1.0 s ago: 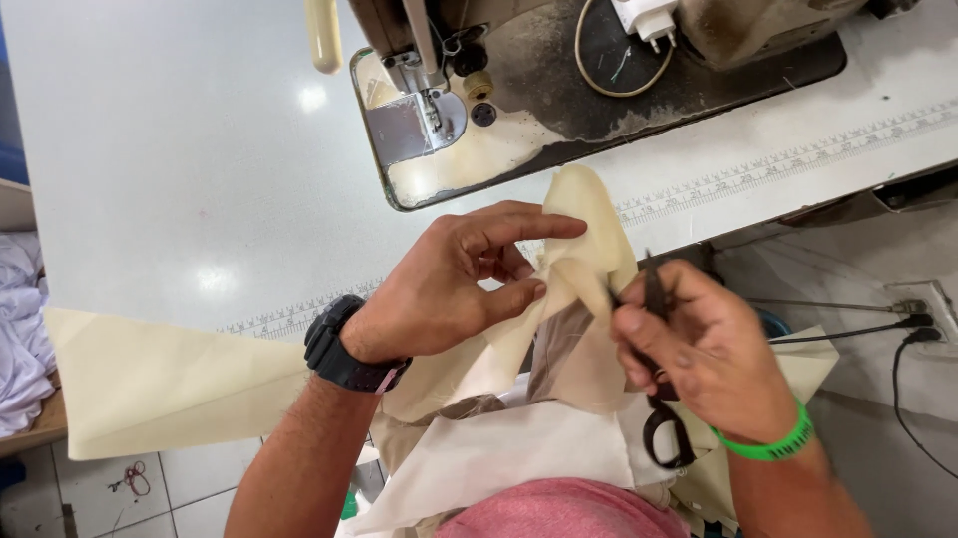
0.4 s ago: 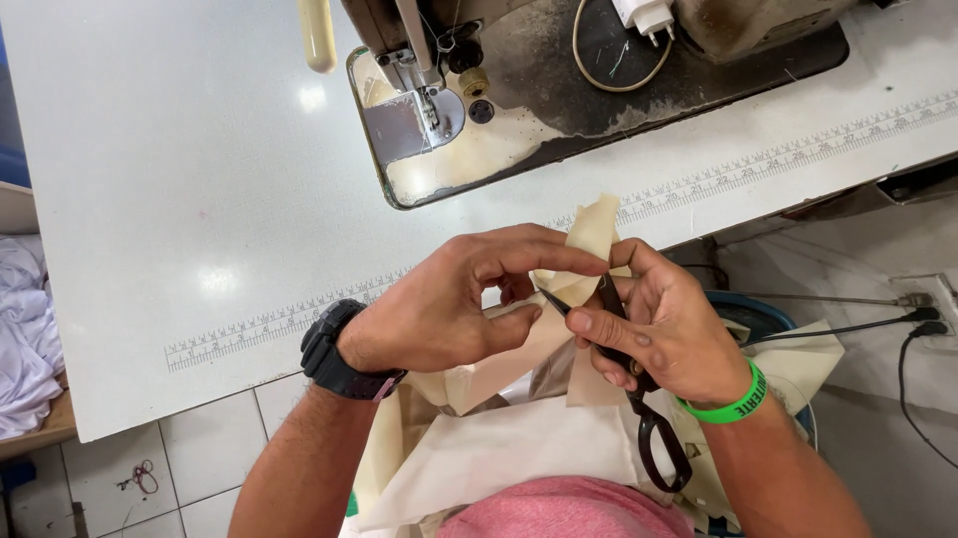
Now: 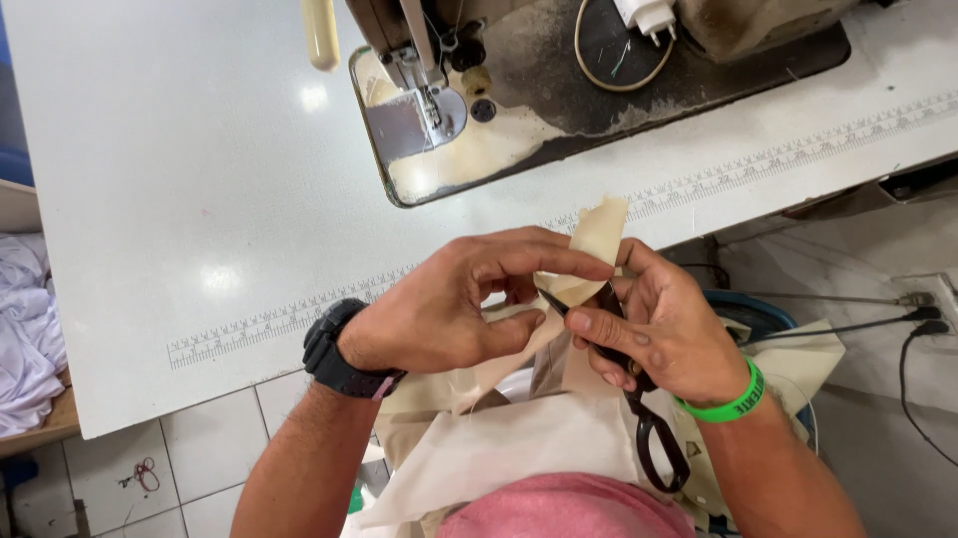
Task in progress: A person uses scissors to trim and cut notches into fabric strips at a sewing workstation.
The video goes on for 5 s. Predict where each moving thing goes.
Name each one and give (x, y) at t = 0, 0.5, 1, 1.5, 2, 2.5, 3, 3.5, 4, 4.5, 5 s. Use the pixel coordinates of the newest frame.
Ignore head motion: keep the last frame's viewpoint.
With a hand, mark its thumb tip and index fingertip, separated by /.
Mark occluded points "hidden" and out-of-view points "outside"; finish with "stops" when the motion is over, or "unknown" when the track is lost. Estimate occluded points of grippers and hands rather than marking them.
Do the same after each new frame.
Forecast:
black tailor's scissors: (635, 377) (637, 382) (627, 375) (635, 381) (658, 294) (651, 297) (670, 376) (625, 367) (629, 379) (624, 369) (625, 369)
long cream fabric strip: (512, 351) (514, 343) (512, 328) (507, 320) (514, 318) (513, 346) (508, 320) (504, 349) (506, 332) (512, 341) (515, 325)
left hand: (536, 319)/(609, 278) (514, 314)/(590, 254) (510, 322)/(602, 266) (490, 314)/(557, 206) (519, 333)/(523, 227) (534, 303)/(559, 295) (526, 288)/(550, 260) (537, 303)/(571, 280) (516, 302)/(556, 228) (513, 313)/(562, 234) (514, 327)/(570, 243)
right hand: (570, 321)/(592, 290) (572, 334)/(590, 294) (565, 320)/(554, 255) (581, 325)/(588, 294) (587, 260)/(620, 257) (586, 266)/(612, 242) (626, 332)/(633, 323) (556, 314)/(580, 293) (566, 335)/(576, 309) (556, 310)/(582, 291) (555, 304)/(569, 279)

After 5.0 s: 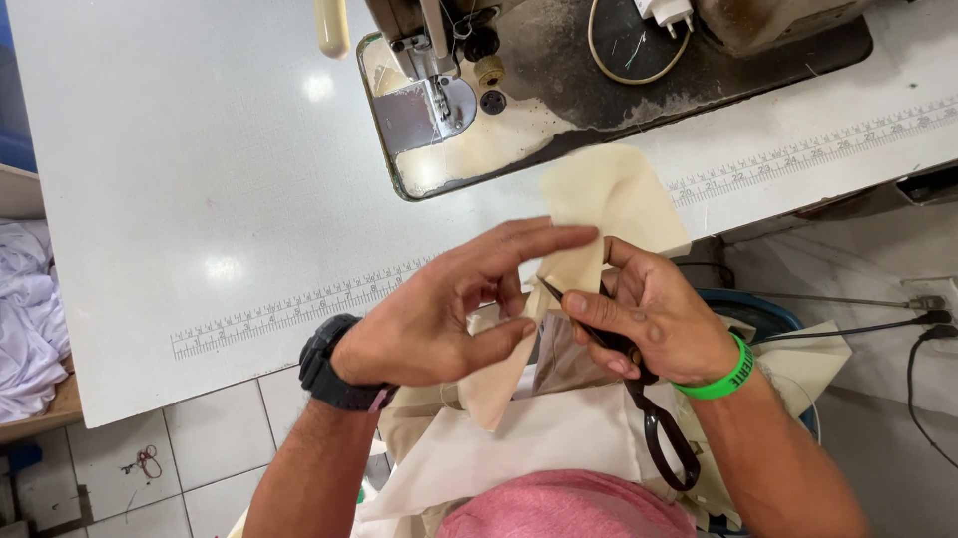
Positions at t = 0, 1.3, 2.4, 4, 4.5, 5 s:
black tailor's scissors: (635, 368) (644, 345) (655, 368) (666, 133) (473, 204) (473, 204)
long cream fabric strip: (524, 321) (522, 321) (552, 338) hidden (273, 276) (352, 284)
left hand: (524, 323)/(585, 239) (533, 290)/(554, 266) (555, 302)/(608, 267) unknown
right hand: (565, 300)/(579, 275) (600, 292)/(619, 269) (579, 306)/(615, 280) (598, 116)/(548, 93) (552, 156)/(551, 155) (539, 186)/(519, 179)

